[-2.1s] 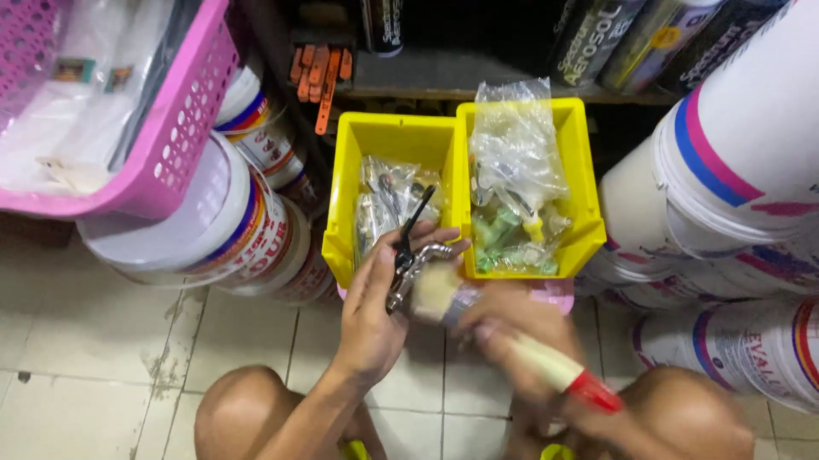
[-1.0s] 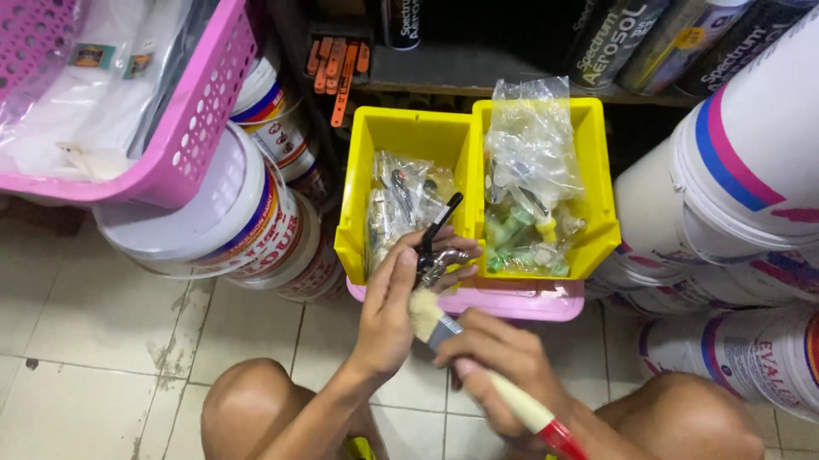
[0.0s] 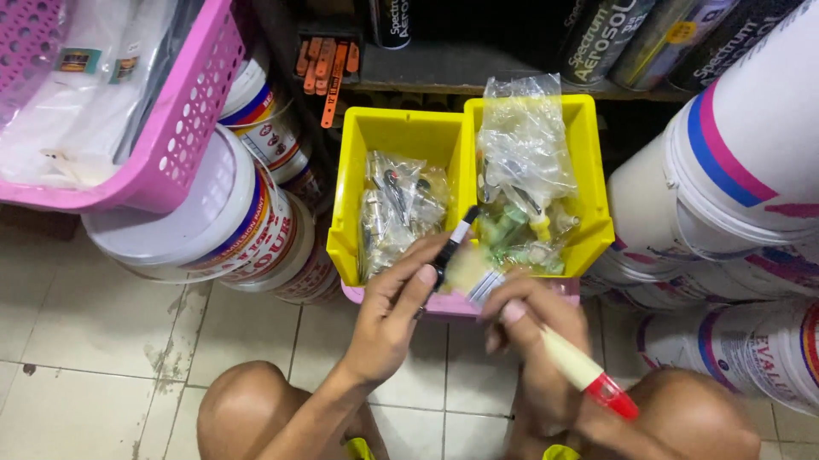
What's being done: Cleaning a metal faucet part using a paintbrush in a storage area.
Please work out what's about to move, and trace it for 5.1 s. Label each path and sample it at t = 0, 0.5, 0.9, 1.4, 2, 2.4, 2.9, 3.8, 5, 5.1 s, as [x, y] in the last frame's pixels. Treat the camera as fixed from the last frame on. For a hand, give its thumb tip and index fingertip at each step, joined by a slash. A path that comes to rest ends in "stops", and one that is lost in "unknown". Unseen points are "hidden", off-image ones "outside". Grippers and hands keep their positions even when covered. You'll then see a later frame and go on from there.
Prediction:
chrome faucet with black lever: [443, 258] [435, 253] [436, 254] [420, 259] [427, 245] [421, 233] [420, 227] [450, 261] [441, 248] [445, 260]
paintbrush with red-tipped cream handle: [540, 335] [512, 356] [523, 334] [485, 376] [612, 291] [558, 280] [566, 273] [552, 308] [536, 331] [543, 315]
left hand: [429, 272]/[456, 244] [426, 265]/[453, 231] [423, 262]/[455, 229] [397, 246]/[440, 221] [433, 260]/[447, 224] [412, 233]/[421, 203] [443, 245]/[415, 176] [458, 289]/[471, 219] [416, 268]/[445, 207] [426, 275]/[438, 205]
right hand: [510, 313]/[489, 320] [488, 340]/[468, 346] [501, 318]/[480, 323] [467, 355]/[446, 362] [577, 274]/[584, 225] [524, 270]/[518, 234] [523, 265]/[527, 238] [493, 293]/[483, 257] [521, 321]/[485, 284] [530, 310]/[494, 274]

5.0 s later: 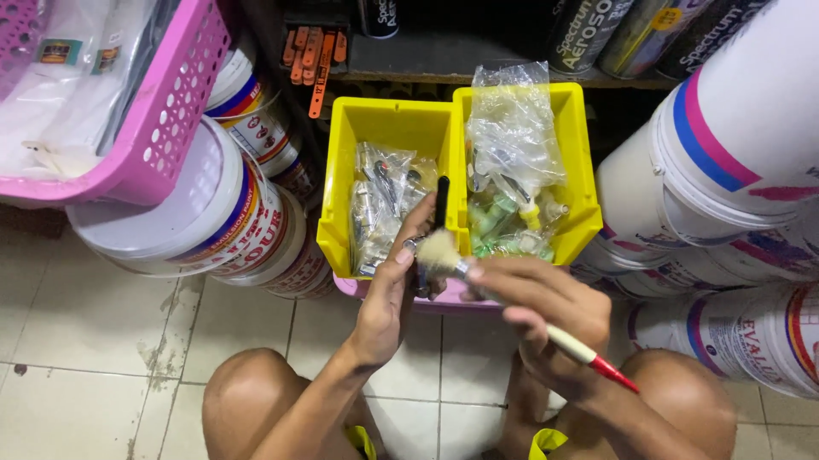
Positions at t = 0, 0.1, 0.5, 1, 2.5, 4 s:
chrome faucet with black lever: [433, 236] [437, 249] [434, 243] [462, 245] [422, 244] [406, 242]
paintbrush with red-tipped cream handle: [527, 317] [534, 302] [538, 299] [543, 301] [541, 302] [494, 316]
left hand: [408, 256]/[437, 195] [417, 263]/[430, 193] [423, 263]/[426, 190] [438, 290]/[470, 225] [400, 243]/[432, 205] [399, 240]/[432, 241]
right hand: [513, 307]/[476, 272] [521, 296]/[486, 262] [542, 274]/[485, 275] [529, 284]/[491, 273] [531, 272]/[491, 277] [507, 303]/[460, 291]

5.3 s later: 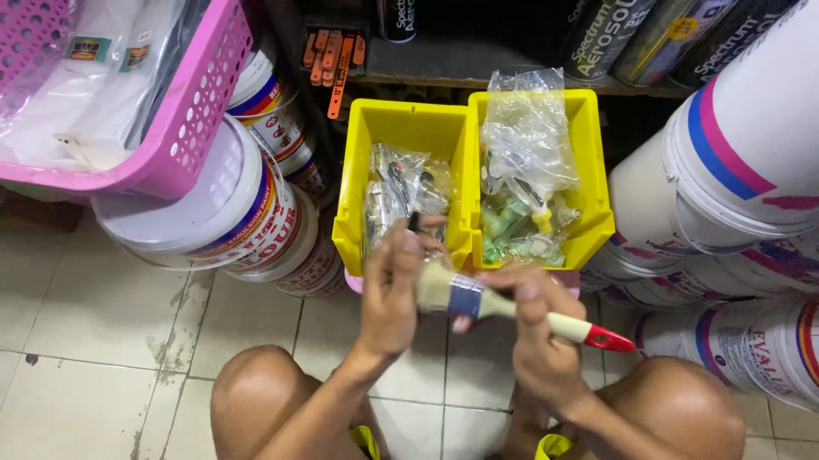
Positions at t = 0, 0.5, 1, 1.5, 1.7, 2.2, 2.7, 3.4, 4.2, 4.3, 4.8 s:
chrome faucet with black lever: [415, 236] [410, 233] [399, 257] [392, 265] [399, 269] [390, 265] [397, 266] [406, 265] [426, 257] [433, 268] [428, 263]
paintbrush with red-tipped cream handle: [522, 314] [518, 313] [501, 333] [501, 320] [518, 310] [496, 323] [537, 299] [529, 308] [531, 318] [551, 298] [546, 317]
left hand: [409, 243]/[438, 224] [413, 242]/[427, 234] [388, 227]/[416, 236] [362, 221]/[401, 232] [361, 222]/[406, 232] [360, 219]/[399, 231] [366, 218]/[404, 230] [383, 223]/[415, 241] [411, 221]/[440, 237] [418, 228]/[448, 245] [428, 233]/[439, 234]
right hand: [522, 286]/[482, 286] [520, 291]/[480, 279] [495, 303]/[457, 305] [502, 294]/[462, 292] [522, 290]/[477, 285] [505, 298]/[461, 298] [547, 290]/[501, 277] [536, 282]/[491, 275] [532, 292]/[488, 292] [553, 270]/[502, 275] [534, 304]/[496, 297]

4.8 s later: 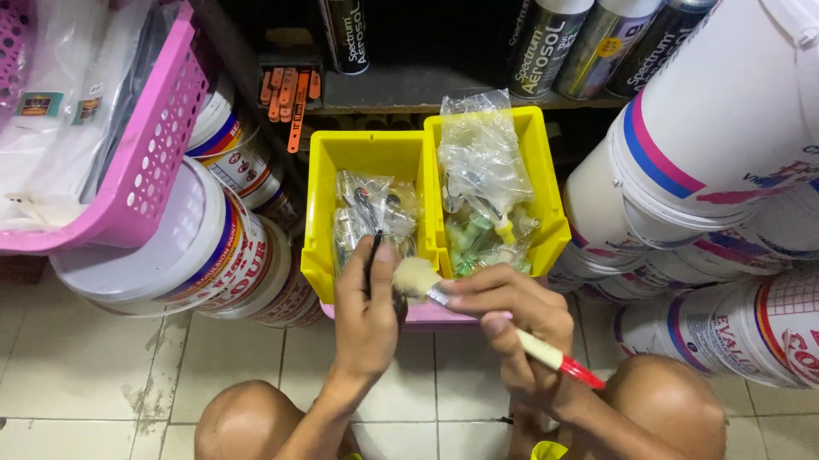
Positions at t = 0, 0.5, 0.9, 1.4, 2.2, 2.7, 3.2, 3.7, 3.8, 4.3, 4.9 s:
chrome faucet with black lever: [390, 284] [383, 297] [385, 288] [384, 273] [392, 287] [383, 290] [365, 290] [373, 286] [372, 285] [374, 290] [358, 286]
paintbrush with red-tipped cream handle: [499, 327] [492, 327] [497, 315] [486, 331] [494, 311] [505, 294] [485, 324] [478, 327] [470, 337] [492, 335] [487, 337]
left hand: [386, 255]/[400, 254] [370, 262]/[392, 271] [373, 253]/[403, 263] [375, 254]/[400, 259] [380, 255]/[413, 236] [369, 256]/[400, 248] [347, 252]/[372, 266] [353, 252]/[395, 248] [353, 254]/[395, 249] [352, 257]/[395, 253] [383, 272]/[378, 260]
right hand: [485, 316]/[453, 312] [470, 310]/[442, 308] [476, 294]/[453, 299] [468, 335]/[443, 326] [466, 327]/[453, 282] [483, 297]/[459, 273] [466, 328]/[441, 303] [451, 331]/[430, 306] [449, 337]/[427, 311] [465, 334]/[451, 306] [455, 334]/[445, 305]

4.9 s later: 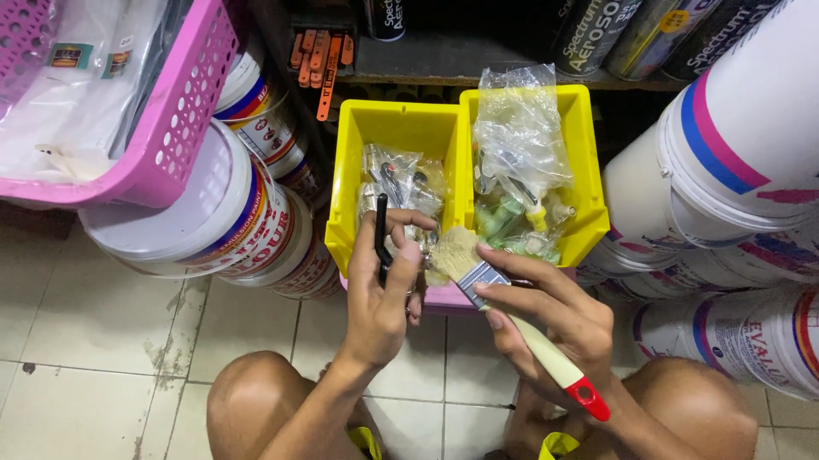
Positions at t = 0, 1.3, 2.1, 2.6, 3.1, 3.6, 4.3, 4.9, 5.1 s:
chrome faucet with black lever: [389, 263] [408, 262] [408, 260] [407, 258] [408, 256] [408, 256] [420, 273] [418, 289] [417, 291]
paintbrush with red-tipped cream handle: [522, 327] [549, 304] [546, 314] [539, 313] [536, 317] [526, 315] [518, 327] [513, 338] [509, 339]
left hand: [417, 251]/[410, 238] [436, 263]/[435, 239] [435, 264]/[436, 240] [437, 260]/[438, 239] [434, 260]/[435, 238] [433, 260]/[436, 236] [446, 292]/[442, 255] [449, 315]/[441, 277] [445, 315]/[439, 280]
right hand: [487, 321]/[480, 290] [521, 297]/[495, 269] [522, 308]/[485, 276] [519, 308]/[484, 279] [511, 307]/[482, 278] [505, 307]/[475, 277] [487, 322]/[462, 287] [474, 337]/[459, 307] [473, 340]/[457, 309]

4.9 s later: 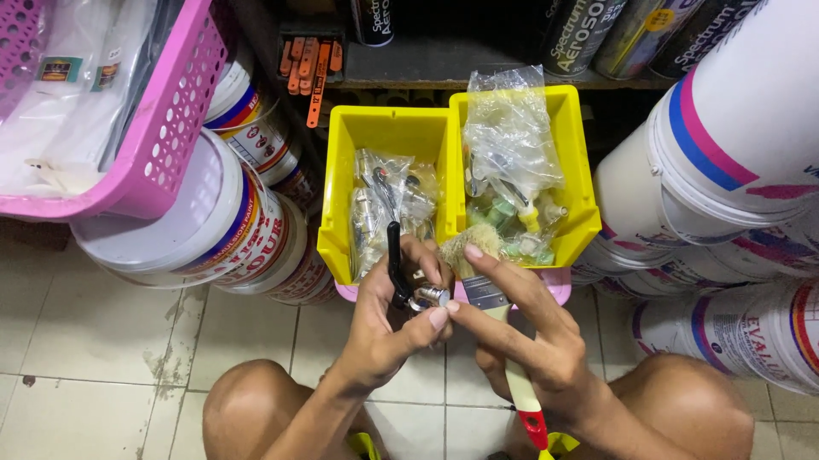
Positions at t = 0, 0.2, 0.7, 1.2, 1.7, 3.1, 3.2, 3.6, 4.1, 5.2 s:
chrome faucet with black lever: [409, 293] [408, 295] [410, 302] [421, 314] [402, 275] [431, 241] [434, 242] [437, 255] [439, 249] [442, 267]
paintbrush with red-tipped cream handle: [505, 340] [502, 341] [495, 353] [502, 350] [513, 336] [558, 299] [578, 314] [552, 295] [575, 300] [551, 266]
left hand: [440, 318]/[433, 280] [436, 319]/[430, 284] [425, 331]/[427, 292] [438, 343]/[436, 252] [435, 282]/[428, 252] [435, 261]/[421, 216] [436, 262]/[416, 223] [433, 266]/[425, 243] [440, 275]/[444, 241] [444, 291]/[446, 236]
right hand: [468, 339]/[452, 310] [467, 343]/[449, 312] [457, 350]/[445, 316] [475, 349]/[453, 319] [495, 332]/[470, 292] [517, 286]/[527, 258] [527, 295]/[543, 270] [530, 298]/[522, 270] [565, 299]/[533, 270] [577, 262]/[539, 241]

